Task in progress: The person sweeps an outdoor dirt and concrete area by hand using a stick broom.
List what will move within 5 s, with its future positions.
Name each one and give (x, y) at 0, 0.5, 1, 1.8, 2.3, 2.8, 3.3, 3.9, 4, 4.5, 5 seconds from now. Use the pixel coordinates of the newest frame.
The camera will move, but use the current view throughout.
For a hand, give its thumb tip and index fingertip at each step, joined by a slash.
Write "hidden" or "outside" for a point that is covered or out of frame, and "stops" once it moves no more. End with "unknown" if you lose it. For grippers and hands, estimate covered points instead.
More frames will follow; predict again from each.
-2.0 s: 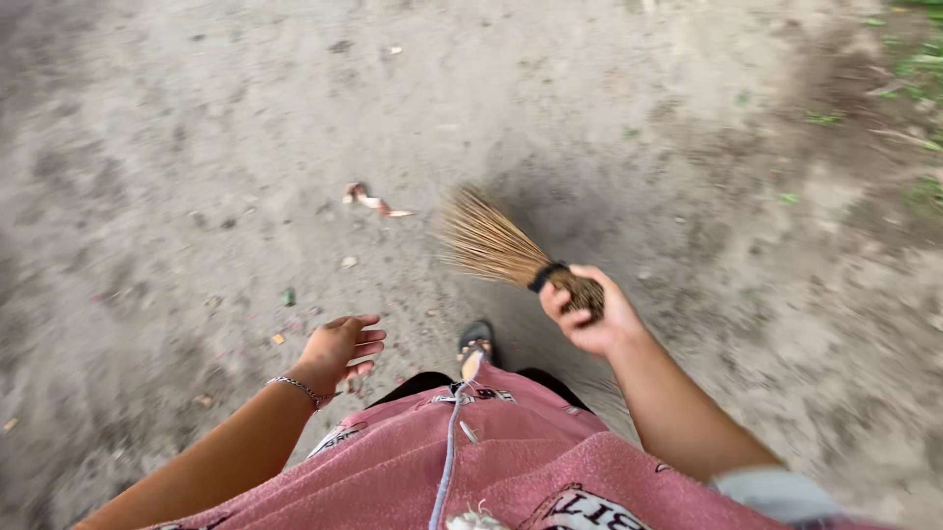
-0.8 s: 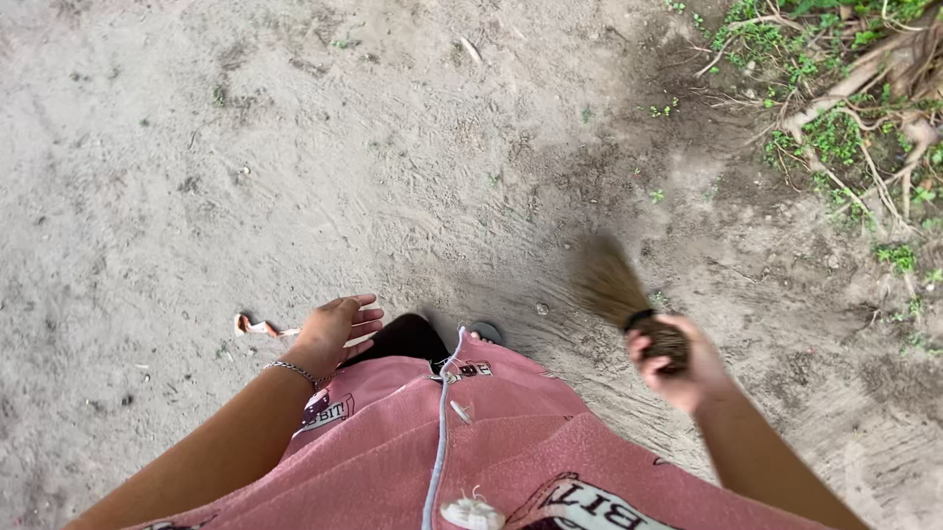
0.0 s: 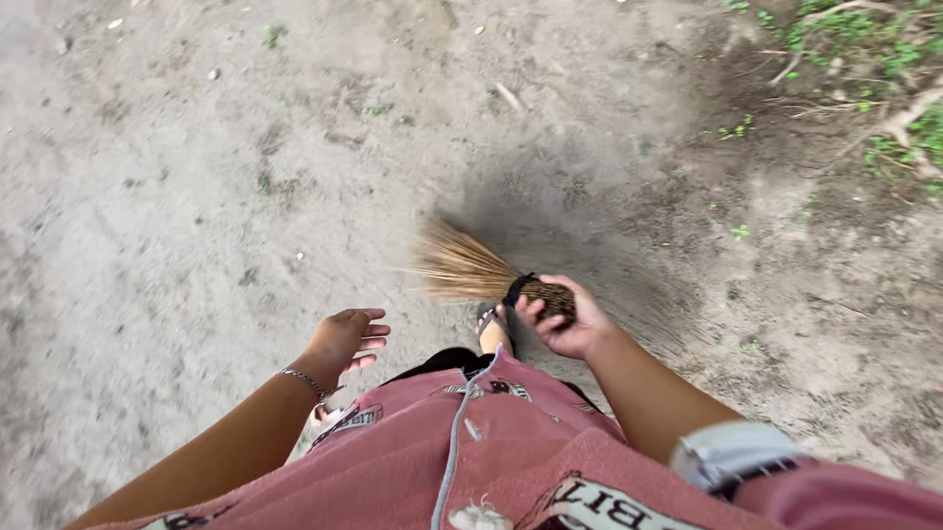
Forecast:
stick broom: (498, 280) (842, 239) (743, 143) (783, 75) (664, 42) outside outside outside outside outside outside
left hand: (364, 317)/(383, 315) (429, 212)/(447, 216) (532, 128)/(545, 137) (505, 118)/(518, 125) (412, 73)/(427, 79) (344, 79)/(364, 84) (327, 97)/(345, 100) outside outside outside outside
right hand: (539, 276)/(519, 293) (856, 236)/(829, 252) (832, 146)/(788, 171) (879, 60)/(819, 94) (662, 23)/(655, 40) outside outside outside outside outside outside

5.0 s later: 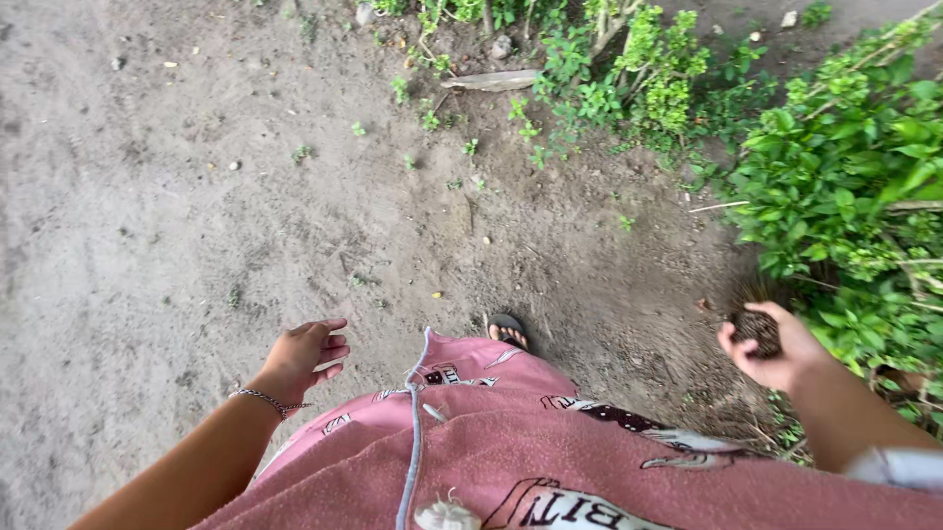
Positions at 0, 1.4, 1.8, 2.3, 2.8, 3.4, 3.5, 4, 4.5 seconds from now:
stick broom: (754, 318) (559, 268) (574, 281) (379, 298) (315, 316) (401, 232) (383, 221) (77, 276) (51, 452)
left hand: (324, 331)/(344, 324) (315, 289)/(335, 285) (249, 359)/(269, 353) (164, 376)/(187, 366) (133, 419)/(153, 408) (138, 411)/(157, 398) (134, 418)/(154, 407) (159, 409)/(176, 396) (89, 456)/(140, 416)
right hand: (744, 305)/(727, 318) (598, 282)/(586, 285) (564, 258)/(566, 272) (407, 295)/(405, 309) (302, 308)/(310, 318) (394, 207)/(397, 220) (368, 202)/(373, 212) (105, 249)/(120, 265) (43, 358)/(15, 396)

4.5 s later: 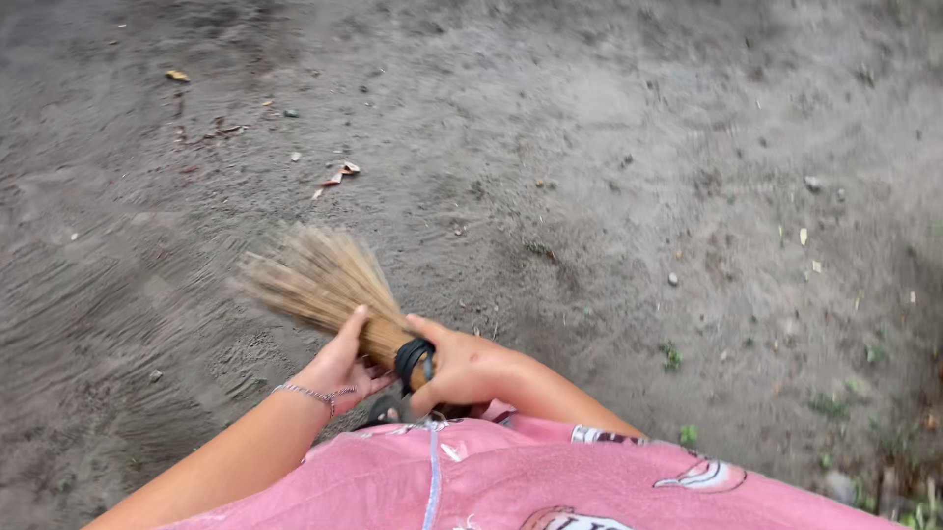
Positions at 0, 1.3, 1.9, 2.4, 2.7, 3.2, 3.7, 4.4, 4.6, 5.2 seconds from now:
stick broom: (358, 315) (313, 223) (202, 265) (271, 351) (423, 308) (417, 312) (215, 339) (466, 174) (443, 181) (508, 146)
left hand: (357, 308)/(386, 328) (241, 215)/(265, 220) (191, 242)/(225, 247) (229, 347)/(240, 357) (259, 385)/(254, 390) (216, 372)/(242, 370) (188, 376)/(205, 386) (296, 282)/(312, 284) (340, 213)/(355, 214) (367, 176)/(379, 177)
right hand: (417, 410)/(411, 312) (364, 160)/(380, 180) (306, 344)/(318, 322) (303, 367)/(304, 357) (432, 287)/(427, 300) (438, 295)/(438, 314) (230, 326)/(228, 343) (469, 179)/(470, 189) (471, 170)/(459, 187) (526, 144)/(520, 165)

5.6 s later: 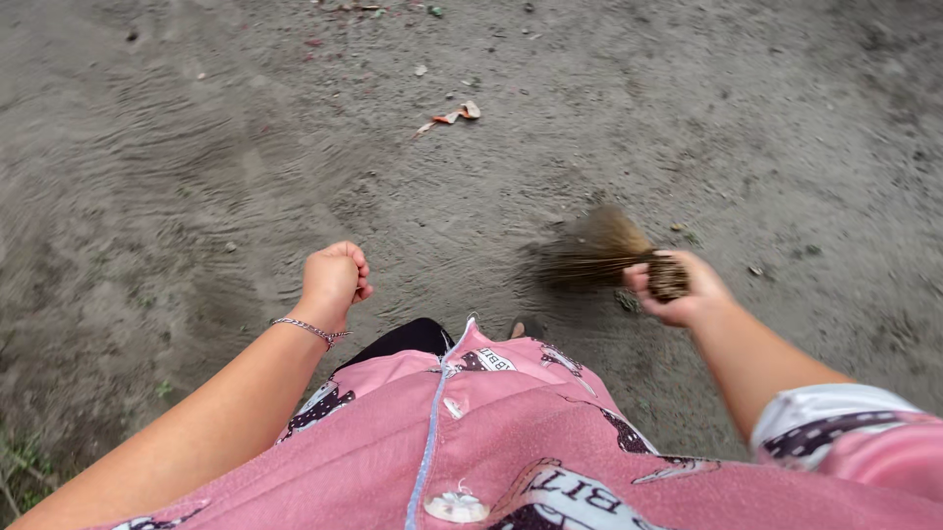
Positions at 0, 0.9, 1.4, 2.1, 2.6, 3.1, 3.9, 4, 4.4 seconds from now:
stick broom: (619, 262) (383, 159) (283, 68) outside outside outside outside outside outside
twisted orange and white scrap: (452, 116) (452, 116) (452, 116) outside hidden hidden hidden hidden (694, 24)
left hand: (353, 270)/(362, 266) (236, 214)/(257, 217) (245, 157)/(262, 165) (268, 20)/(286, 32) outside outside/(118, 14) outside outside outside
right hand: (661, 255)/(636, 267) (404, 138)/(395, 158) (312, 54)/(306, 84) outside outside outside outside outside outside

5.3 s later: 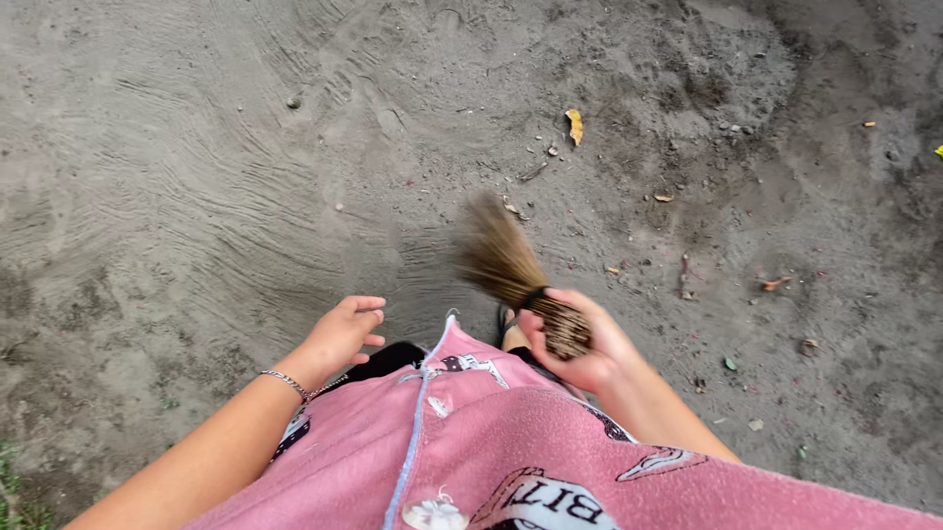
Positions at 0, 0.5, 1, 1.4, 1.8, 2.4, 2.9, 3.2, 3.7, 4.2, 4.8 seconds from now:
stick broom: (520, 283) (521, 234) (316, 170) (496, 180) (459, 173) (695, 192) (678, 230) (926, 331) (826, 330) (800, 383) (801, 444)
left hand: (375, 314)/(379, 307) (275, 259)/(286, 256) (254, 229)/(268, 231) (236, 254)/(249, 255) (294, 220)/(307, 222) (383, 224)/(390, 229) (547, 190)/(548, 199) (556, 191)/(555, 199) (615, 190)/(613, 200) (634, 194)/(629, 203) (632, 187)/(630, 196)
right hand: (550, 291)/(531, 306) (563, 239)/(545, 244) (335, 167)/(328, 182) (544, 189)/(539, 188) (485, 181)/(465, 193) (730, 193)/(711, 192) (719, 231)/(695, 243) (892, 329)/(902, 338) (874, 353)/(826, 349) (863, 419)/(815, 415) (849, 478)/(805, 473)

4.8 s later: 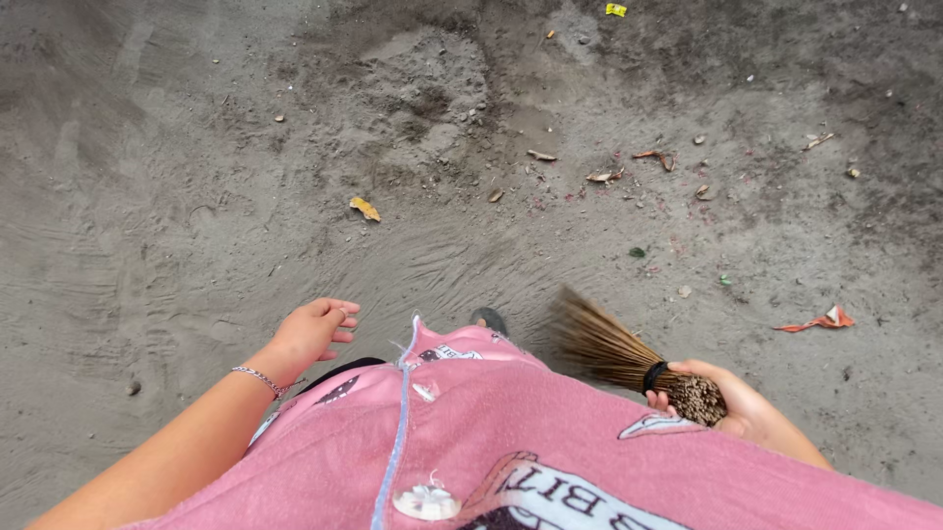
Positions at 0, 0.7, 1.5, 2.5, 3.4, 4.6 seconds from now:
stick broom: (634, 364) (351, 244) (477, 132) (516, 23) (584, 124) outside
yellow dry leaf: (364, 209) (364, 209) (447, 110) (590, 25) stops
left hand: (341, 312)/(355, 311) (284, 312)/(302, 312) (197, 238)/(218, 243) (332, 110)/(347, 121) (384, 54)/(401, 68) (442, 20)/(451, 47)
right hand: (673, 366)/(656, 382) (381, 241)/(372, 259) (464, 133)/(470, 144) (526, 24)/(516, 45) (608, 127)/(598, 141) (561, 32)/outside

